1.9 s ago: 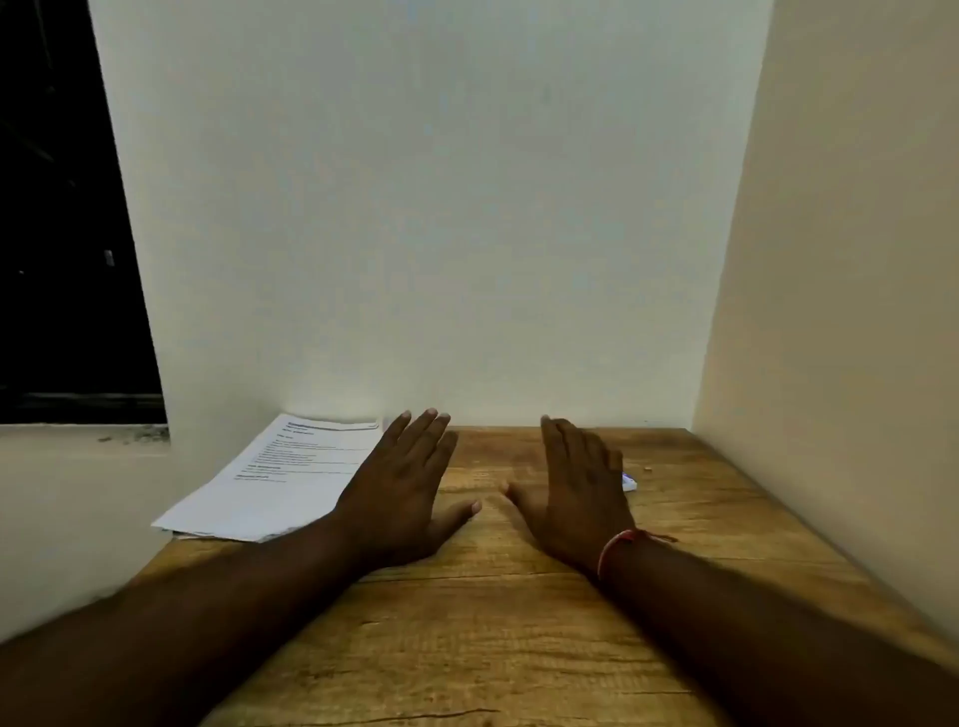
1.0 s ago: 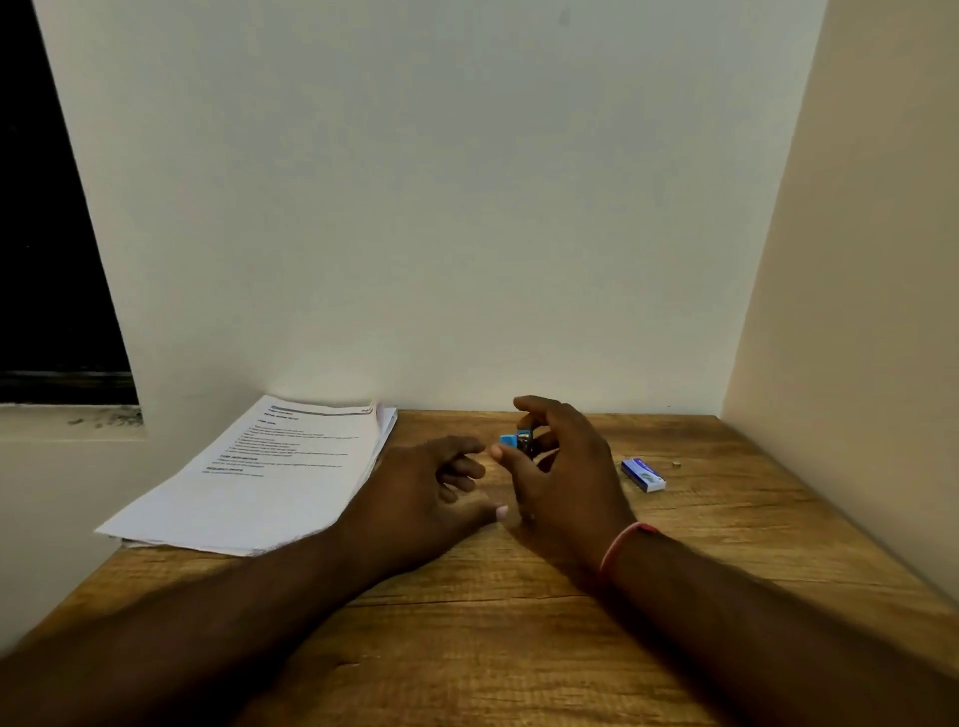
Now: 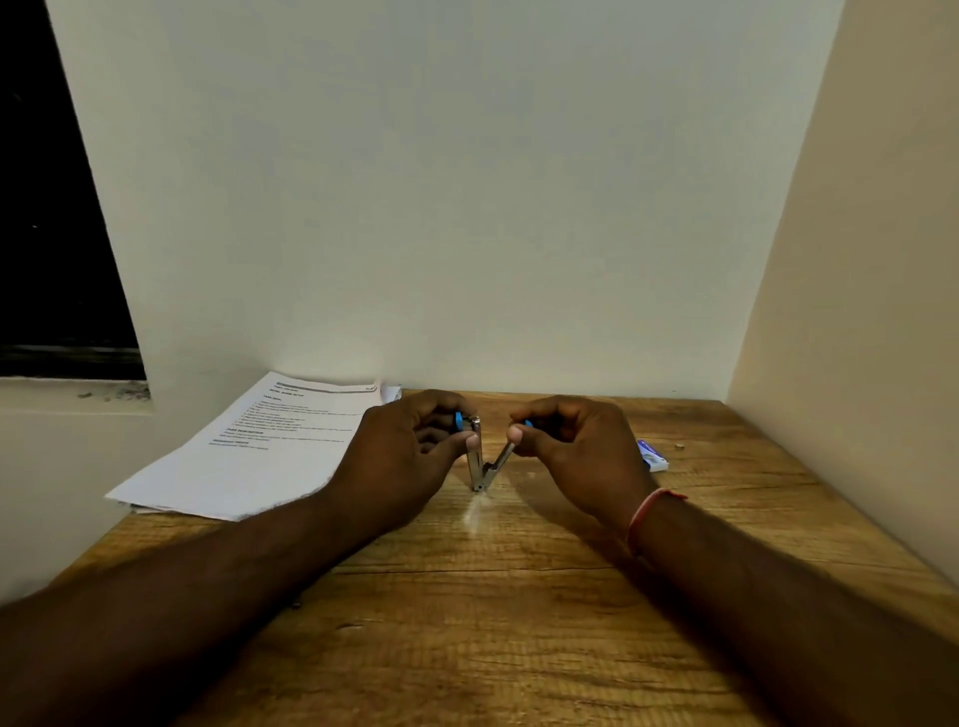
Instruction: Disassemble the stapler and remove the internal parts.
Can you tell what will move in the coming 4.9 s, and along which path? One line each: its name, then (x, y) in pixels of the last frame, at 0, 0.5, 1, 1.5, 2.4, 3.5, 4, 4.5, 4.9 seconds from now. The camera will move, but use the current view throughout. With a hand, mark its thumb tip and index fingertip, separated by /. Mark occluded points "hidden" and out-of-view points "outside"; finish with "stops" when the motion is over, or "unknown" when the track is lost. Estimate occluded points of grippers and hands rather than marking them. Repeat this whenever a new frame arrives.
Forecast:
small metal stapler with blue tips: (484, 462) (480, 465) (492, 475) (491, 472) (490, 473) (494, 488) (478, 504) stops
left hand: (477, 442)/(471, 413) (468, 437)/(460, 401) (488, 452)/(479, 415) (500, 441)/(491, 417) (497, 436)/(487, 422) (471, 515)/(471, 478) (485, 482)/(516, 449) (486, 482)/(507, 462) (485, 486)/(490, 473)
right hand: (514, 434)/(513, 419) (524, 480)/(529, 467) (498, 441)/(494, 420) (492, 440)/(491, 435) (497, 434)/(493, 432) (543, 445)/(536, 443) (529, 453)/(521, 450) stops

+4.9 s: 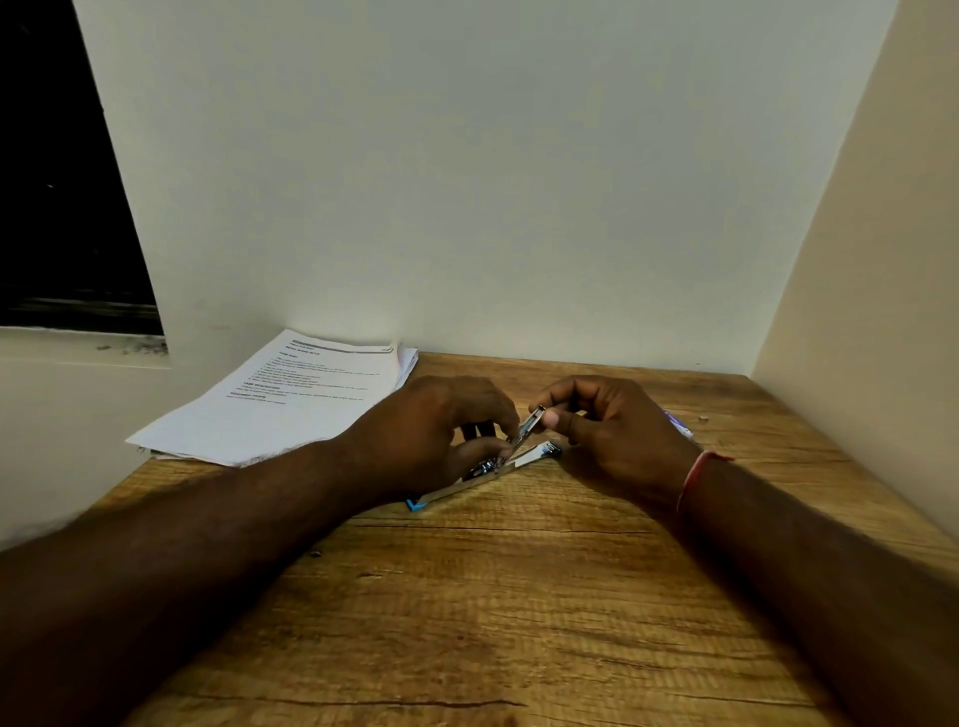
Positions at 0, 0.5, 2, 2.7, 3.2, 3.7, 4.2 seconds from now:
small metal stapler with blue tips: (498, 465) (505, 459) (493, 402) (490, 408) (507, 421) (500, 435) hidden
left hand: (505, 448)/(510, 435) (489, 464)/(492, 454) (486, 437)/(483, 395) (487, 434)/(492, 398) (486, 404)/(488, 428) (481, 394)/(482, 422) unknown
right hand: (548, 415)/(540, 411) (551, 402)/(543, 399) (547, 436)/(542, 412) (542, 425)/(527, 412) (549, 405)/(530, 411) (531, 410)/(529, 406) unknown

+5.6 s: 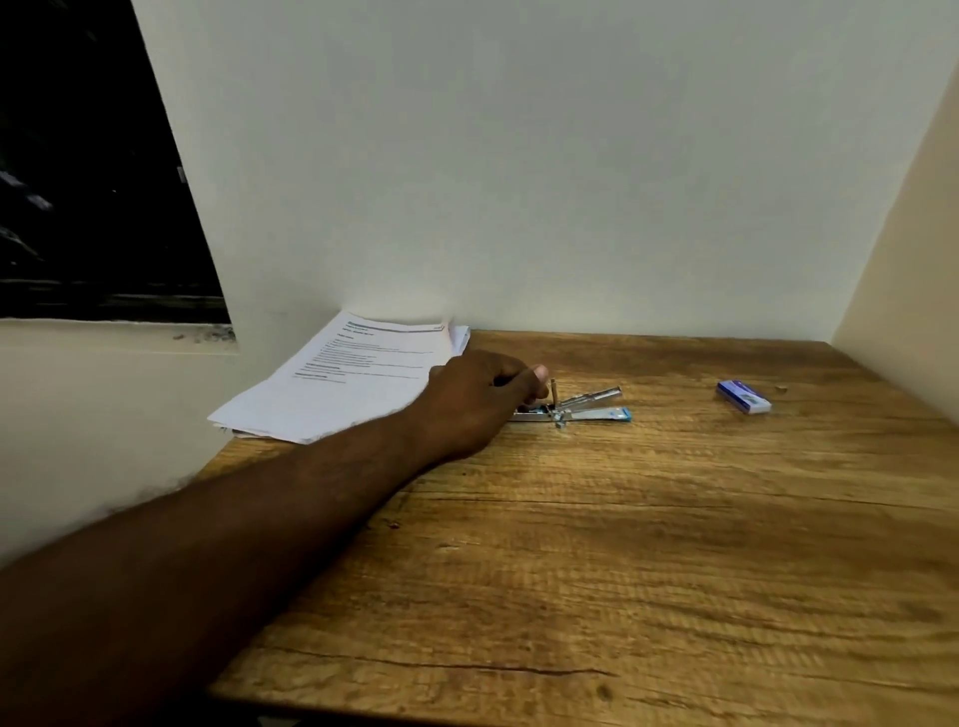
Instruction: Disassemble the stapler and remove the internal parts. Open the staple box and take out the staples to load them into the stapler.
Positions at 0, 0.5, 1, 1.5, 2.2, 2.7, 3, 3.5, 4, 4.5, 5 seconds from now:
small metal stapler with blue tips: hidden hidden hidden (596, 403) (614, 396) stops
blue and white staple box: (743, 397) (743, 397) hidden hidden (737, 387) (624, 380) (608, 396) (605, 404) (576, 424) (573, 451) (574, 452)

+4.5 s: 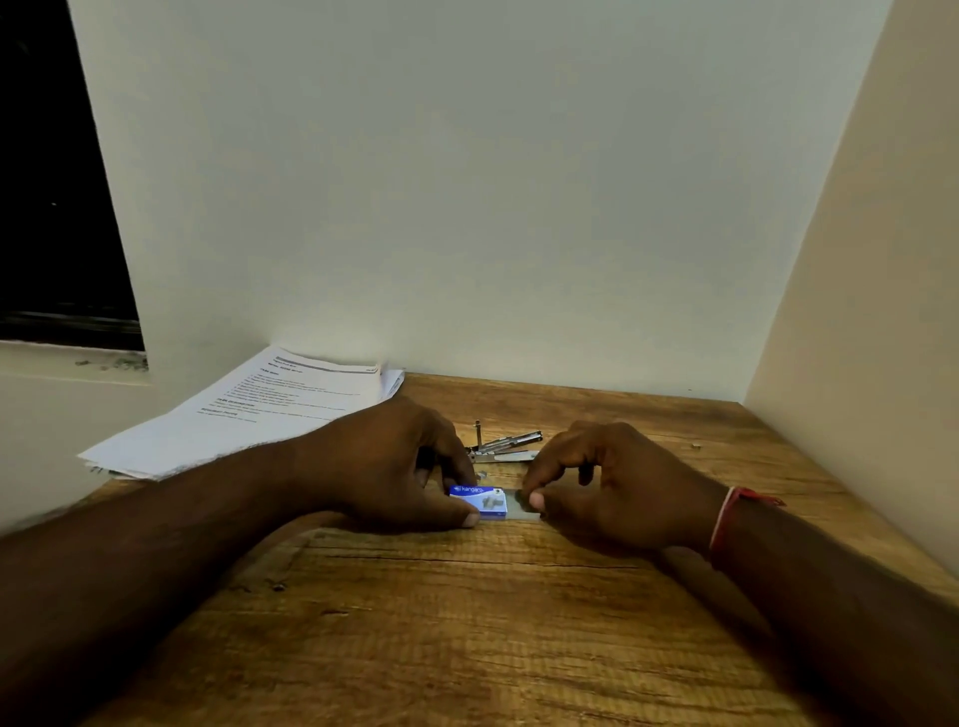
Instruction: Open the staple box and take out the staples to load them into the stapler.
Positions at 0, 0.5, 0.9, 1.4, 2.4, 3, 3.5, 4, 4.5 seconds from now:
small metal stapler with blue tips: (489, 451) (489, 451) (489, 451) (489, 451) (489, 451) (473, 456) (461, 448) stops
strip of staples: hidden hidden (525, 475) (502, 446) (513, 434) (507, 440) (502, 435) (506, 439) (510, 439)
left hand: (473, 516)/(473, 488) (476, 514)/(477, 487) (483, 514)/(481, 487) (500, 463)/(508, 438) (502, 421)/(505, 444) (475, 455)/(490, 406) (471, 450)/(494, 404) stops
right hand: (533, 492)/(524, 492) (526, 505)/(530, 506) (524, 479)/(531, 483) (524, 450)/(523, 446) (523, 445)/(510, 419) (508, 439)/(505, 436) (508, 433)/(504, 431) (517, 436)/(514, 433) (526, 443)/(512, 431)

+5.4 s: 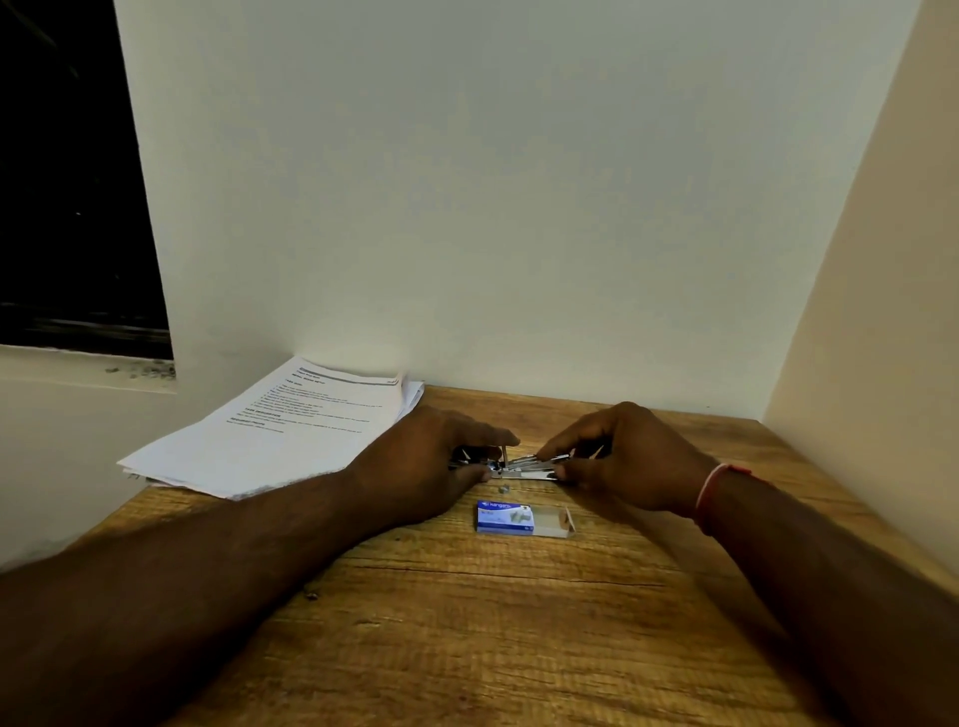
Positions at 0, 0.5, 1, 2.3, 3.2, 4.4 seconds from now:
small metal stapler with blue tips: (509, 468) (518, 470) (535, 471) (536, 473) (519, 466) (519, 466)
left hand: (489, 465)/(516, 425) (486, 466)/(511, 438) (508, 456)/(507, 445) (511, 457)/(533, 431) (478, 463)/(496, 442) (488, 524)/(500, 493)
right hand: (557, 466)/(542, 451) (567, 464)/(560, 453) (555, 463)/(551, 452) (539, 468)/(540, 439) (498, 480)/(506, 473) (560, 495)/(550, 482)

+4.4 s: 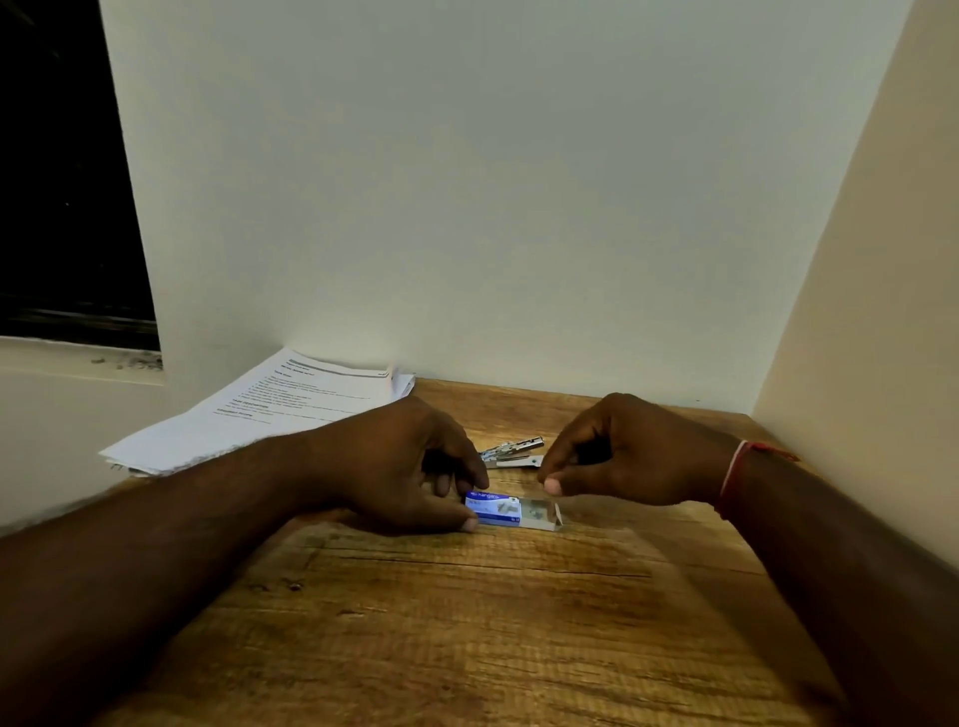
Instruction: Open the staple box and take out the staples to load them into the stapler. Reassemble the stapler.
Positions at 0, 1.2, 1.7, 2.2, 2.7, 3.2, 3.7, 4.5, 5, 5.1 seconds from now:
small metal stapler with blue tips: (501, 456) (501, 456) (501, 456) (501, 456) (501, 456) (477, 460) (501, 443) (510, 438) (512, 450) (512, 453)
blue and white staple box: (506, 511) (503, 506) (511, 505) (641, 447) (648, 449) (658, 451) stops
left hand: (476, 516)/(488, 484) (480, 515)/(487, 487) (488, 514)/(498, 491) (444, 420)/(437, 422) (423, 450)/(413, 429) (415, 467)/(412, 454) (479, 429)/(469, 414) (495, 449)/(491, 434) stops
right hand: (548, 487)/(539, 474) (536, 513)/(515, 475) (525, 516)/(516, 492) (645, 463)/(660, 453) (549, 454)/(555, 420) (532, 454)/(533, 452) (524, 428)/(520, 425) (508, 437)/(502, 437) stops

